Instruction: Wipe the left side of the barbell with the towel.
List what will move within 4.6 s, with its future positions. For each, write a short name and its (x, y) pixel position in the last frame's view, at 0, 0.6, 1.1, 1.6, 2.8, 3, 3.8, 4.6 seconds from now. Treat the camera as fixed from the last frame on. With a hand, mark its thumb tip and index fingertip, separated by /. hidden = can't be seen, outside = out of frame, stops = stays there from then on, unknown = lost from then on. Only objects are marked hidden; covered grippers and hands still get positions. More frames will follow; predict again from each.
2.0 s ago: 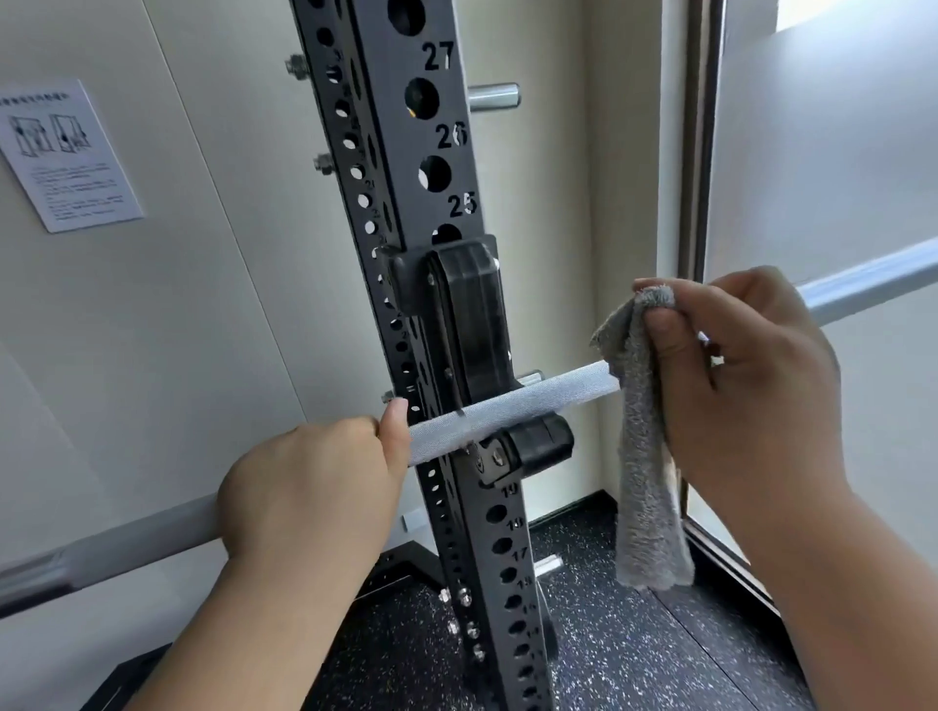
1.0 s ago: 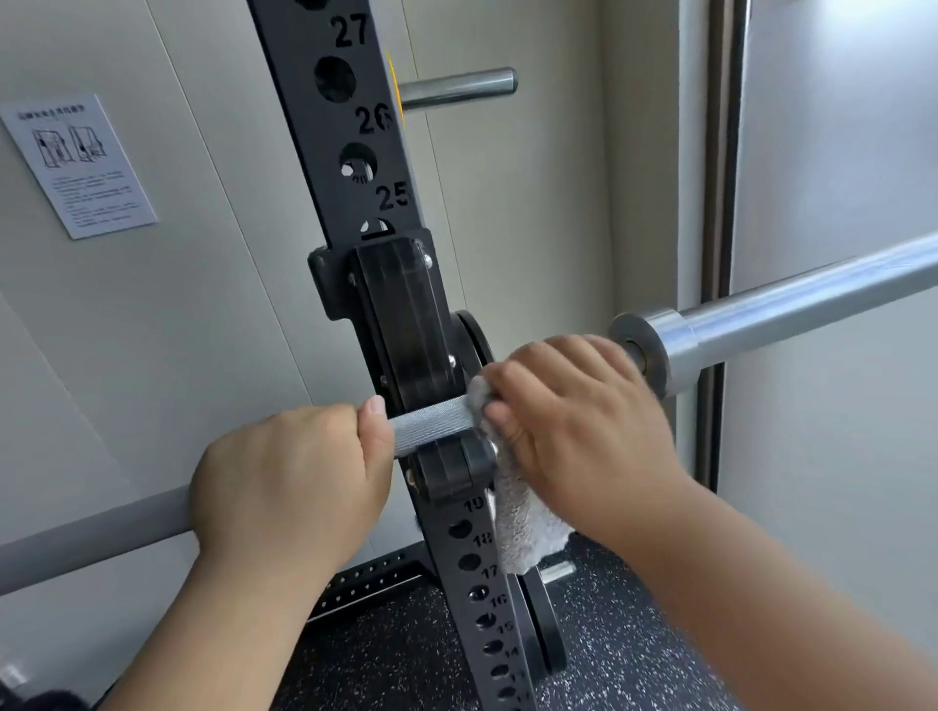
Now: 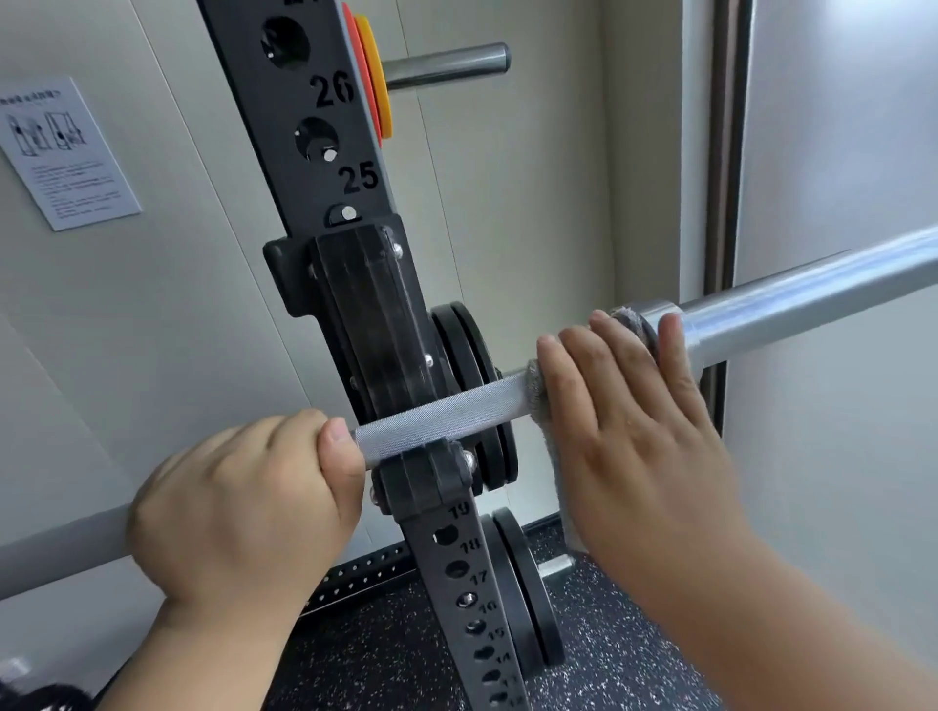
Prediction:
gray towel: (554, 432) (491, 482) (496, 458) (516, 480) (548, 491) (493, 439) (495, 466) (512, 532)
steel barbell: (425, 425) (404, 432) (384, 438) (403, 433) (384, 438) stops
left hand: (310, 412)/(307, 473) (300, 404)/(306, 462) (325, 378)/(277, 462) (314, 418)/(280, 499) (286, 435)/(240, 512) (310, 411)/(241, 498) (307, 422)/(236, 500) (293, 422)/(232, 505)
right hand: (575, 407)/(565, 341) (497, 321)/(527, 375) (494, 358)/(518, 378) (488, 335)/(540, 400) (479, 320)/(531, 371) (504, 365)/(518, 378) (489, 362)/(515, 395) (498, 421)/(462, 385)

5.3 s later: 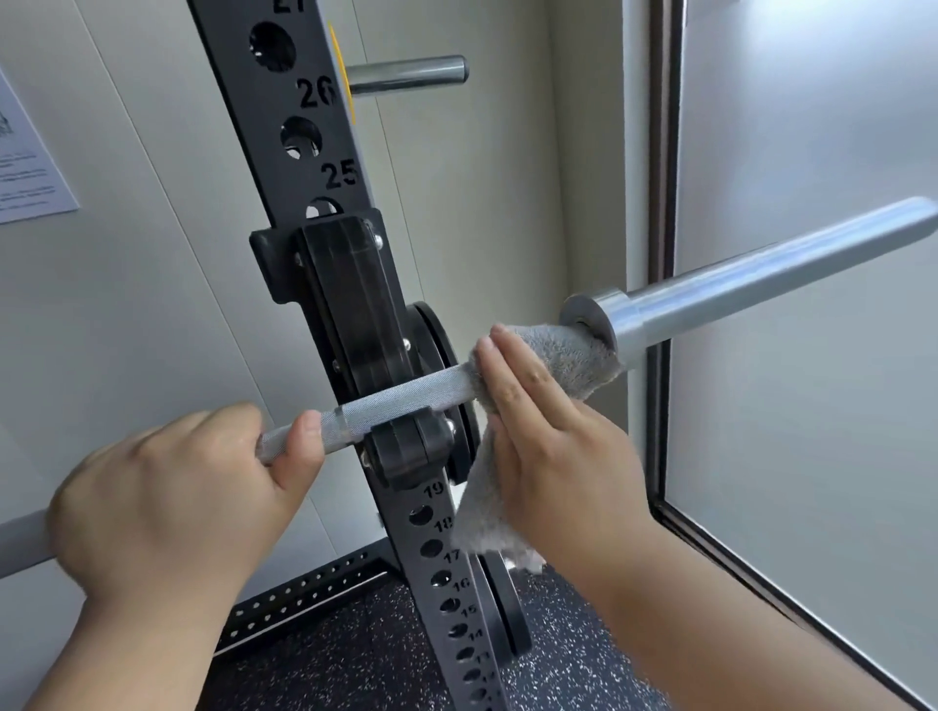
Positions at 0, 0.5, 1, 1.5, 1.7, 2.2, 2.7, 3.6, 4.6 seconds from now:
gray towel: (506, 440) (515, 447) (535, 494) (557, 467) (565, 471) (531, 371) (551, 484) (522, 510) (323, 550)
steel barbell: (381, 409) (382, 407) (376, 411) (379, 408) (378, 409) (377, 410) (372, 411) (342, 424) (143, 494)
left hand: (285, 401)/(218, 473) (281, 409)/(216, 476) (278, 414)/(214, 476) (275, 413)/(212, 475) (276, 411)/(216, 473) (276, 404)/(221, 472) (280, 404)/(231, 475) (273, 433)/(232, 483) (71, 506)/outside
right hand: (503, 415)/(485, 344) (541, 416)/(504, 347) (514, 374)/(509, 333) (556, 369)/(552, 333) (561, 366)/(550, 331) (511, 412)/(492, 364) (547, 359)/(526, 320) (509, 412)/(483, 342) (345, 560)/(336, 424)

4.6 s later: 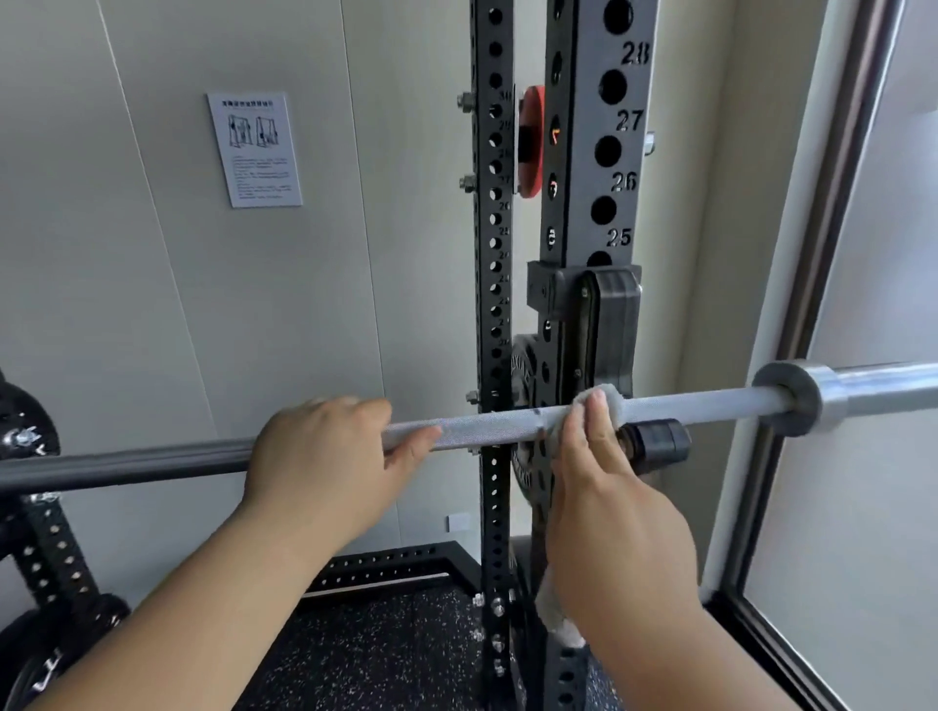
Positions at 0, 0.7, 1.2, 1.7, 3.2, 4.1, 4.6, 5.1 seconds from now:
gray towel: (560, 506) (476, 554) (352, 529) (352, 592) (386, 487) (507, 549) (505, 580) (701, 493)
steel barbell: (469, 430) (411, 438) (344, 447) (327, 447) (379, 438) (489, 427) (498, 425) (567, 421)
left hand: (433, 424)/(363, 455) (341, 447)/(309, 448) (322, 438)/(293, 459) (247, 422)/(225, 473) (303, 403)/(267, 442) (463, 430)/(418, 435) (472, 427)/(417, 454) (573, 397)/(532, 414)
right hand: (577, 517)/(580, 417) (502, 465)/(511, 391) (352, 508)/(341, 425) (381, 498)/(376, 402) (390, 533)/(366, 425) (528, 484)/(574, 396) (523, 484)/(533, 391) (710, 359)/(681, 349)

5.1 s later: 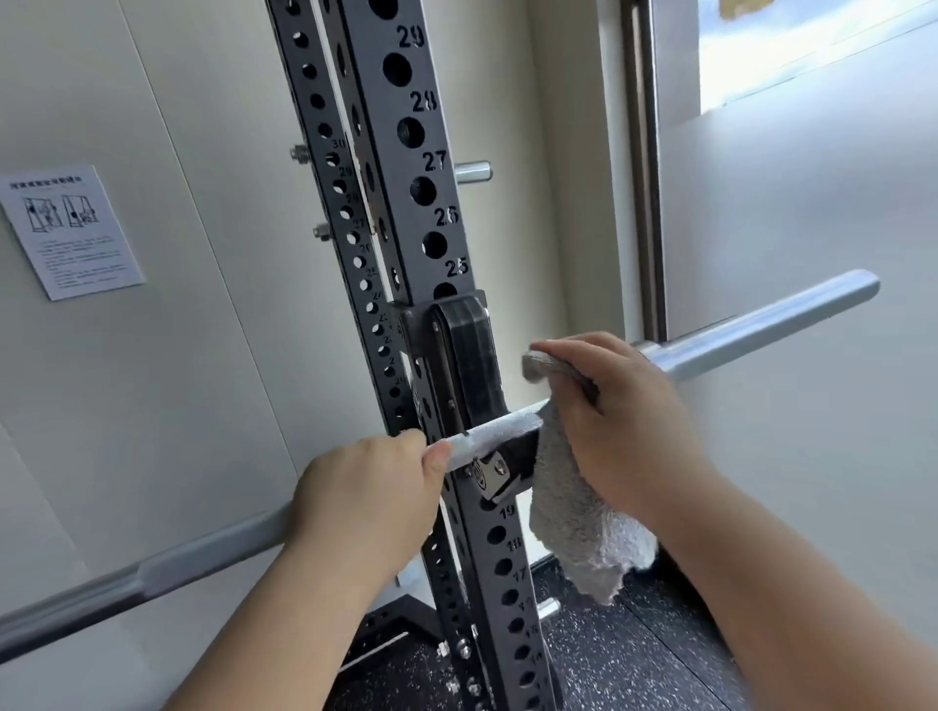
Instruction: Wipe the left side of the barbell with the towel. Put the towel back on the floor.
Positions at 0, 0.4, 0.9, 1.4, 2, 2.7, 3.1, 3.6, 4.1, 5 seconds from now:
gray towel: (575, 491) (575, 496) (607, 482) (622, 498) (606, 605) outside outside hidden hidden hidden
steel barbell: (454, 452) (476, 441) (491, 433) (490, 434) (430, 461) (123, 454) (123, 454) (123, 454) (123, 454) hidden
left hand: (445, 431)/(415, 456) (437, 428)/(402, 484) (436, 426)/(405, 489) (438, 424)/(407, 487) (442, 541)/(412, 468) outside outside unknown
right hand: (552, 365)/(528, 361) (534, 392)/(532, 411) (572, 411)/(546, 392) (608, 408)/(590, 381) (570, 471)/(553, 461) outside outside unknown

